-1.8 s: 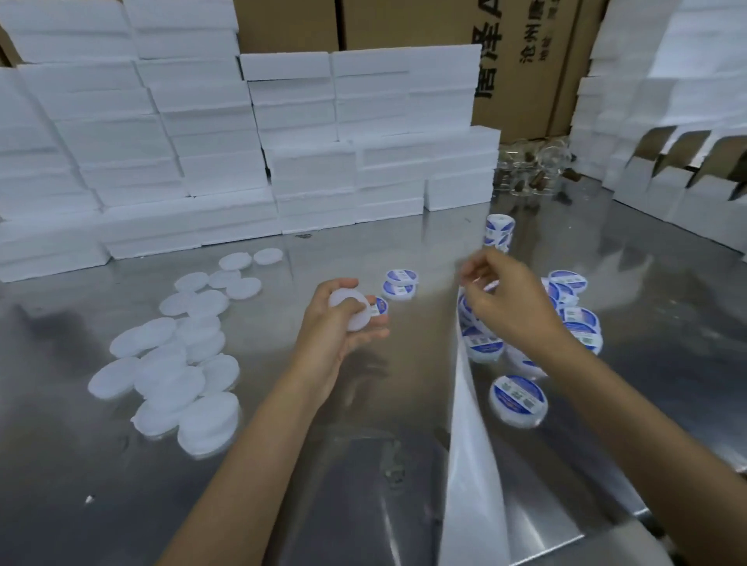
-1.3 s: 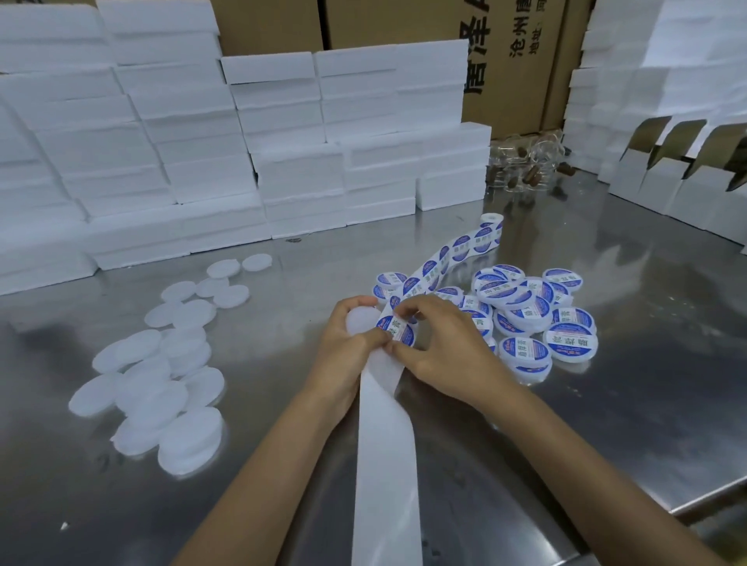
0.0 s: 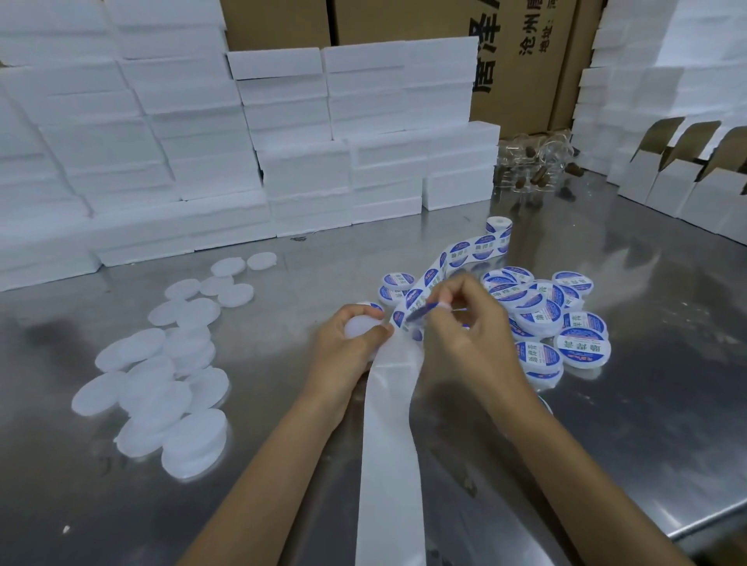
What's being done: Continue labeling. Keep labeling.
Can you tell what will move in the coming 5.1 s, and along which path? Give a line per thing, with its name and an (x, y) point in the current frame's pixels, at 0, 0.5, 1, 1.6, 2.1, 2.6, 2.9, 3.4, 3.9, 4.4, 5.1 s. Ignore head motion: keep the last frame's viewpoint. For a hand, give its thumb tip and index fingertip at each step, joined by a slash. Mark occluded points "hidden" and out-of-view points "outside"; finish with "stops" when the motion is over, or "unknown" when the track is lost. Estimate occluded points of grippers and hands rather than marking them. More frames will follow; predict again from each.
strip of blue round labels: (400, 344) (427, 324) stops
small round white container: (363, 328) (339, 299) (353, 301) (347, 294) (371, 297) (376, 298) (356, 311) (466, 267) (503, 280) (504, 302) (504, 302)
round blue and white sticker: (420, 313) (353, 297) (355, 301) (347, 293) (371, 296) (376, 297) (356, 311) (466, 266) (503, 277) (504, 301) (504, 301)
left hand: (389, 326)/(383, 318) (290, 265)/(345, 271) (318, 263)/(361, 276) (302, 265)/(351, 270) (326, 264)/(376, 270) (379, 298)/(383, 273) (350, 279)/(342, 292) (376, 313)/(365, 282) (341, 325)/(350, 305) (244, 315)/(237, 295) (230, 304)/(217, 296)
right hand: (432, 311)/(435, 310) (349, 301)/(362, 286) (348, 303)/(363, 289) (329, 300)/(379, 323) (344, 287)/(395, 328) (394, 264)/(397, 312) (360, 294)/(398, 329) (478, 258)/(485, 298) (501, 274)/(506, 305) (296, 291)/(300, 290) (238, 300)/(245, 270)

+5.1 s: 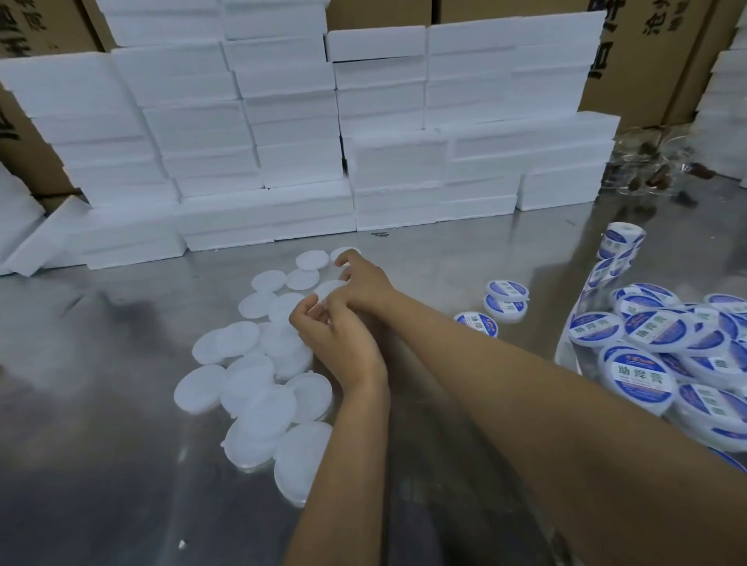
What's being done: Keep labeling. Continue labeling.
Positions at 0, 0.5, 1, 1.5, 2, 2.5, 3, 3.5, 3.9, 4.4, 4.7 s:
strip of blue round labels: (567, 348) (567, 348) (584, 354) (566, 370) (579, 381) (601, 368) (696, 309) stops
small round white container: (330, 291) (382, 293) (523, 334) (504, 333) (490, 335) (477, 329) (474, 306) (492, 308) (497, 302) (516, 307) (513, 311)
round blue and white sticker: hidden hidden hidden (539, 354) (537, 366) (572, 317) (490, 304) (492, 308) (495, 301) (513, 307) (511, 311)
left hand: (334, 304)/(318, 294) (384, 301)/(357, 267) (587, 339)/(539, 307) (533, 358)/(527, 311) (527, 339)/(513, 319) (508, 324)/(494, 308) (425, 270)/(479, 276) (459, 271)/(498, 279) (445, 270)/(493, 275) (474, 265)/(520, 275) (483, 274)/(525, 278)
right hand: (330, 298)/(337, 265) (389, 306)/(387, 260) (587, 340)/(578, 322) (546, 351)/(547, 327) (541, 361)/(559, 358) (588, 318)/(608, 318) (486, 307)/(511, 291) (483, 313)/(512, 296) (488, 311)/(538, 327) (501, 298)/(541, 333) (525, 283)/(550, 340)

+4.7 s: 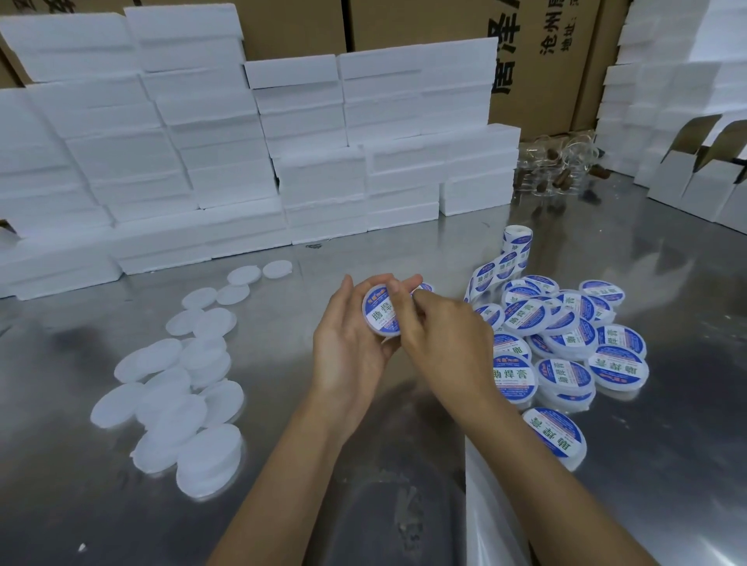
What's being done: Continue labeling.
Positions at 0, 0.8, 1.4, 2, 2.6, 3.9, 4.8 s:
strip of blue round labels: (472, 294) (472, 294) (472, 294) (472, 294) (472, 294) (417, 355) (399, 358)
small round white container: (388, 309) (476, 265) (508, 286) hidden hidden (527, 311) (527, 311)
small round white container: (277, 270) (277, 270) (277, 270) (277, 270) (266, 283) (384, 328) (363, 331)
round blue and white sticker: (388, 309) (476, 264) hidden hidden hidden (527, 309) (527, 309)
round blue and white sticker: hidden hidden hidden hidden hidden (418, 354) (401, 357)
left hand: (356, 279)/(397, 280) (349, 301)/(373, 293) (309, 312)/(337, 316) (268, 300)/(271, 288) (262, 307)/(258, 292) (412, 340)/(394, 307) (393, 335)/(381, 317)
right hand: (393, 285)/(421, 332) (497, 253)/(504, 303) (503, 268)/(509, 308) (281, 284)/(289, 259) (266, 284)/(283, 263) (414, 341)/(416, 318) (402, 354)/(407, 349)

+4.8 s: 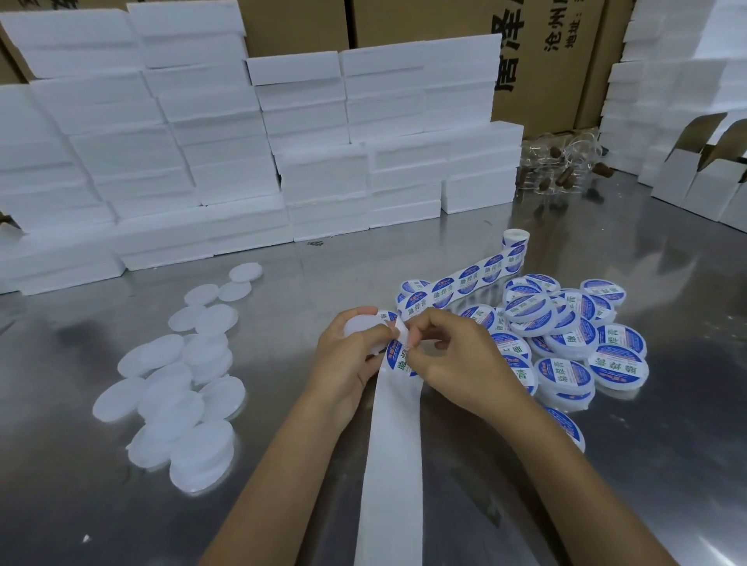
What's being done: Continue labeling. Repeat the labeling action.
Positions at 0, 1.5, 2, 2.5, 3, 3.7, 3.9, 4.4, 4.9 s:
strip of blue round labels: (398, 356) (449, 415) stops
small round white container: (363, 328) (377, 307) (386, 310) (397, 315) (384, 326) (525, 295) (529, 306) (515, 314) (515, 314)
small round white container: (224, 397) (224, 397) (224, 397) (224, 397) (224, 397) (224, 397) (224, 397) (224, 397) (250, 390)
round blue and white sticker: (400, 355) (379, 304) (387, 309) (396, 315) (384, 326) (525, 293) (529, 304) (515, 313) (515, 313)
left hand: (393, 333)/(382, 314) (339, 267)/(385, 284) (349, 266)/(397, 284) (380, 278)/(422, 290) (378, 286)/(376, 308) (391, 333)/(400, 313) (372, 337)/(392, 324) (321, 323)/(339, 308) (194, 319)/(210, 292)
right hand: (402, 352)/(407, 347) (376, 311)/(421, 268) (402, 292)/(410, 321) (401, 290)/(424, 335) (393, 308)/(420, 339) (534, 272)/(542, 314) (549, 292)/(564, 325) (429, 305)/(445, 328) (242, 399)/(222, 395)

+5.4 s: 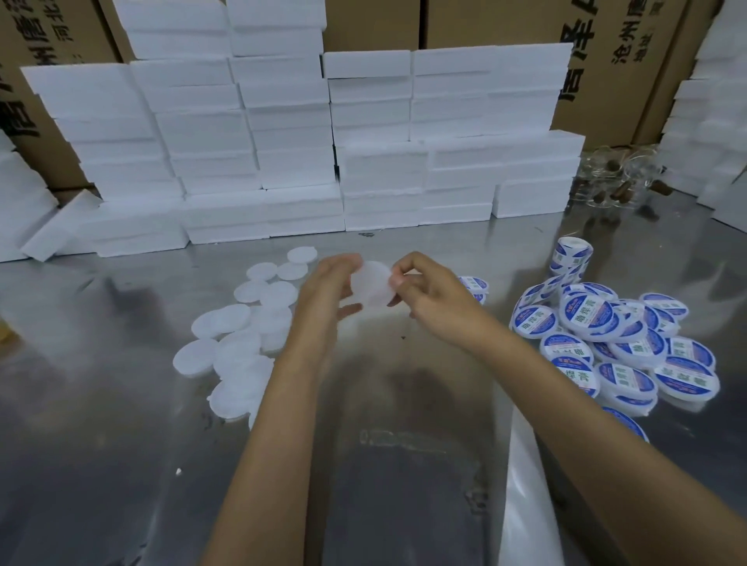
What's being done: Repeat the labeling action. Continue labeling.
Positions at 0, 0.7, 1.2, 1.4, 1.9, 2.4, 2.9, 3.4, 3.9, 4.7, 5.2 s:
strip of blue round labels: (517, 321) (518, 334) (495, 338) (498, 335) (495, 337) (496, 335) (514, 342) stops
small round white container: (371, 284) (449, 316) (449, 318) (449, 318) (445, 314) (439, 317) (420, 284) (437, 286) (442, 282) (437, 288) (441, 290)
round blue and white sticker: hidden hidden (480, 332) (479, 332) (475, 339) (495, 319) (432, 283) (436, 287) (440, 281) (435, 289) (439, 290)
left hand: (360, 260)/(364, 261) (482, 314)/(467, 308) (470, 331)/(472, 310) (469, 331)/(473, 309) (485, 309)/(471, 308) (466, 324)/(460, 315) (378, 255)/(425, 260) (400, 255)/(438, 264) (402, 257)/(440, 260) (424, 273)/(419, 275) (444, 282)/(434, 266)
right hand: (393, 274)/(391, 282) (504, 327)/(505, 315) (470, 331)/(488, 317) (466, 329)/(490, 319) (470, 333)/(492, 331) (497, 310)/(512, 321) (427, 281)/(445, 278) (432, 284)/(451, 281) (424, 278)/(454, 305) (439, 285)/(458, 319) (456, 274)/(469, 311)

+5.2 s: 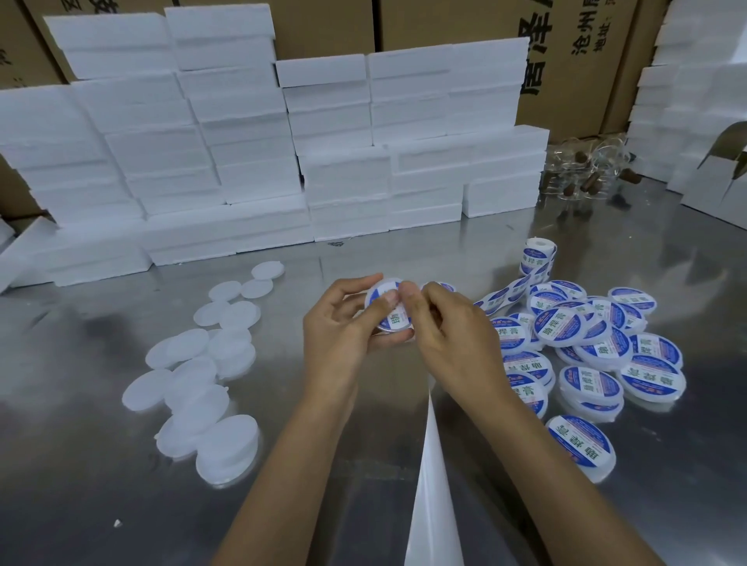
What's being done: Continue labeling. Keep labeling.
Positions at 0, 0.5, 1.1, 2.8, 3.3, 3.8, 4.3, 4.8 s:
strip of blue round labels: (431, 397) (431, 397) (431, 397) (431, 397) (431, 397) (429, 350) (420, 355) (415, 360)
small round white container: (390, 306) (404, 299) (564, 299) hidden hidden hidden hidden hidden
small round white container: (239, 316) (239, 316) (239, 316) (269, 268) (354, 316) (402, 325) (399, 325) (393, 328)
round blue and white sticker: (390, 306) (404, 299) (564, 296) hidden hidden hidden hidden hidden
left hand: (394, 297)/(384, 280) (391, 297)/(390, 275) (381, 340)/(391, 321) (276, 298)/(296, 300) (360, 317)/(371, 289) (416, 344)/(419, 309) (422, 332)/(424, 314) (426, 327)/(418, 317)
right hand: (404, 288)/(423, 325) (420, 286)/(425, 320) (556, 287)/(551, 331) (266, 291)/(272, 254) (433, 287)/(422, 271) (432, 335)/(440, 311) (428, 338)/(436, 328) (420, 351)/(440, 358)

